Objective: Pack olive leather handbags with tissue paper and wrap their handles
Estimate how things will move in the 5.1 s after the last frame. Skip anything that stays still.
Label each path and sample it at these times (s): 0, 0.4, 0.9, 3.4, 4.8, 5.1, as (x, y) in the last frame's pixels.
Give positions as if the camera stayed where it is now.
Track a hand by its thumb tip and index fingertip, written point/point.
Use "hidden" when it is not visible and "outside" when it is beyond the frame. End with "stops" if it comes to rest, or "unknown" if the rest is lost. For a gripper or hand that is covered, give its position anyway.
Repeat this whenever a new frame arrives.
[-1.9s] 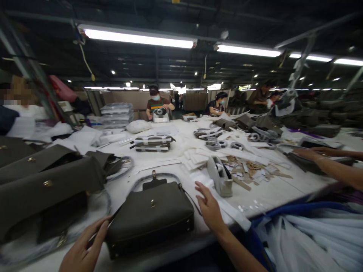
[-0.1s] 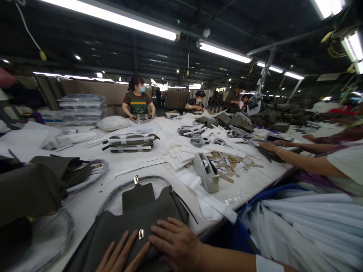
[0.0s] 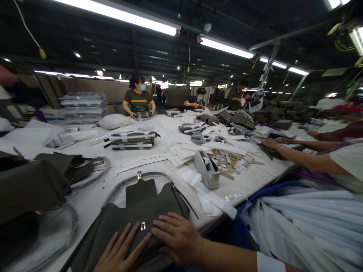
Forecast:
olive leather handbag: (138, 225) (138, 224) (143, 224) hidden (149, 242) (137, 233)
tissue paper sheet: hidden hidden hidden (35, 168) (118, 220) (124, 242)
right hand: (161, 257)/(152, 232) (191, 167)/(186, 165) (135, 178)/(130, 179) (44, 180)/(45, 180) (170, 215)/(166, 217) (172, 236)/(171, 236)

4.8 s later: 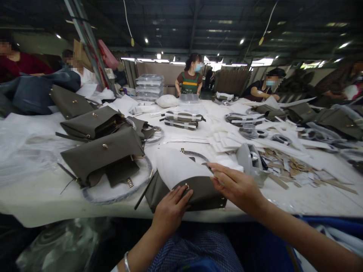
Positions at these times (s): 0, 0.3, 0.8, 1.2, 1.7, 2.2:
olive leather handbag: (190, 193) (182, 183) (183, 183) (185, 178) stops
tissue paper sheet: (177, 166) (176, 183) (177, 184) (181, 178) stops
left hand: (186, 203)/(192, 191) (187, 204)/(190, 197) (181, 205)/(187, 194) (182, 202)/(189, 193) (183, 202)/(189, 192) (183, 207)/(188, 199)
right hand: (215, 180)/(211, 180) (210, 196)/(209, 196) (193, 197)/(185, 181) (196, 188)/(187, 176) (199, 197)/(188, 183) unknown

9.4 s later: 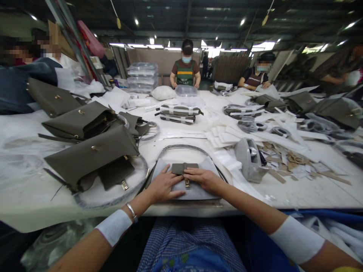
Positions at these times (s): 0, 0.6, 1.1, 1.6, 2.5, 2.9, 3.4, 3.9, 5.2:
tissue paper sheet: (186, 189) (186, 190) (179, 182) (186, 182) (187, 186) (187, 188) (179, 188) (181, 187) hidden
rectangular white foam pad: hidden hidden hidden hidden (221, 134) (189, 172) (175, 178) (181, 182) hidden
left hand: (184, 194)/(186, 177) (180, 196)/(189, 192) stops
right hand: (197, 179)/(184, 176) (192, 183)/(182, 178) (186, 182)/(186, 183) (204, 150)/(203, 150) (221, 130)/(218, 126) (200, 184)/(192, 172) (188, 187)/(180, 174) (185, 191)/(178, 181) outside

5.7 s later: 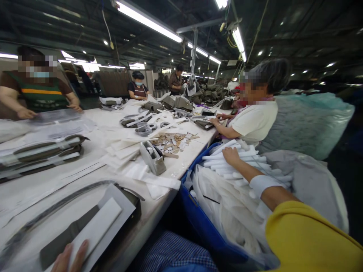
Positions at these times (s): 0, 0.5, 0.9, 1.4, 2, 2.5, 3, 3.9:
olive leather handbag: hidden (78, 247) (70, 255) (74, 254) (74, 254) (72, 257) (61, 266) outside
tissue paper sheet: hidden (82, 253) (68, 265) (70, 265) (69, 271) (71, 269) outside outside
rectangular white foam pad: hidden (74, 256) (74, 247) (75, 249) (77, 252) (72, 255) (53, 269) (42, 271)
long white foam sleeve: (222, 156) (168, 183) (100, 269) (91, 270) outside (98, 264) outside outside
thin white wrapping strip: hidden hidden hidden hidden hidden hidden (146, 191) (154, 182)
right hand: (222, 155)/(224, 152) (188, 173)/(182, 171) (108, 265)/(98, 263) (112, 259)/outside (128, 226)/(108, 233) (132, 220)/(134, 208) (115, 225)/(121, 213) (158, 178)/(159, 177)

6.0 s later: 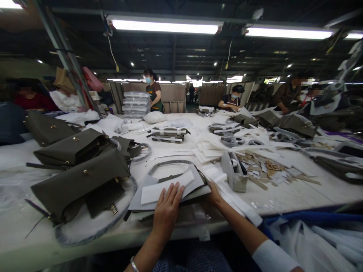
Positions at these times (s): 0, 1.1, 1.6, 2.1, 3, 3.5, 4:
tissue paper sheet: (167, 193) (173, 200) stops
rectangular white foam pad: (168, 187) (175, 194) stops
long white foam sleeve: (179, 201) (179, 212) (175, 211) (175, 211) (173, 214) (171, 214) (170, 214)
thin white wrapping strip: (202, 219) (196, 175) (190, 173) (191, 166) (199, 193) (199, 202) (198, 200)
left hand: (174, 201)/(183, 188) (179, 211)/(190, 198) (179, 211)/(190, 197) (177, 210)/(189, 196) (187, 212)/(197, 199) stops
right hand: (199, 183)/(196, 178) (184, 173)/(188, 170) (182, 169)/(185, 170) (191, 167)/(190, 167) (205, 215)/(197, 213) (185, 184)/(184, 181) (200, 189)/(193, 187)

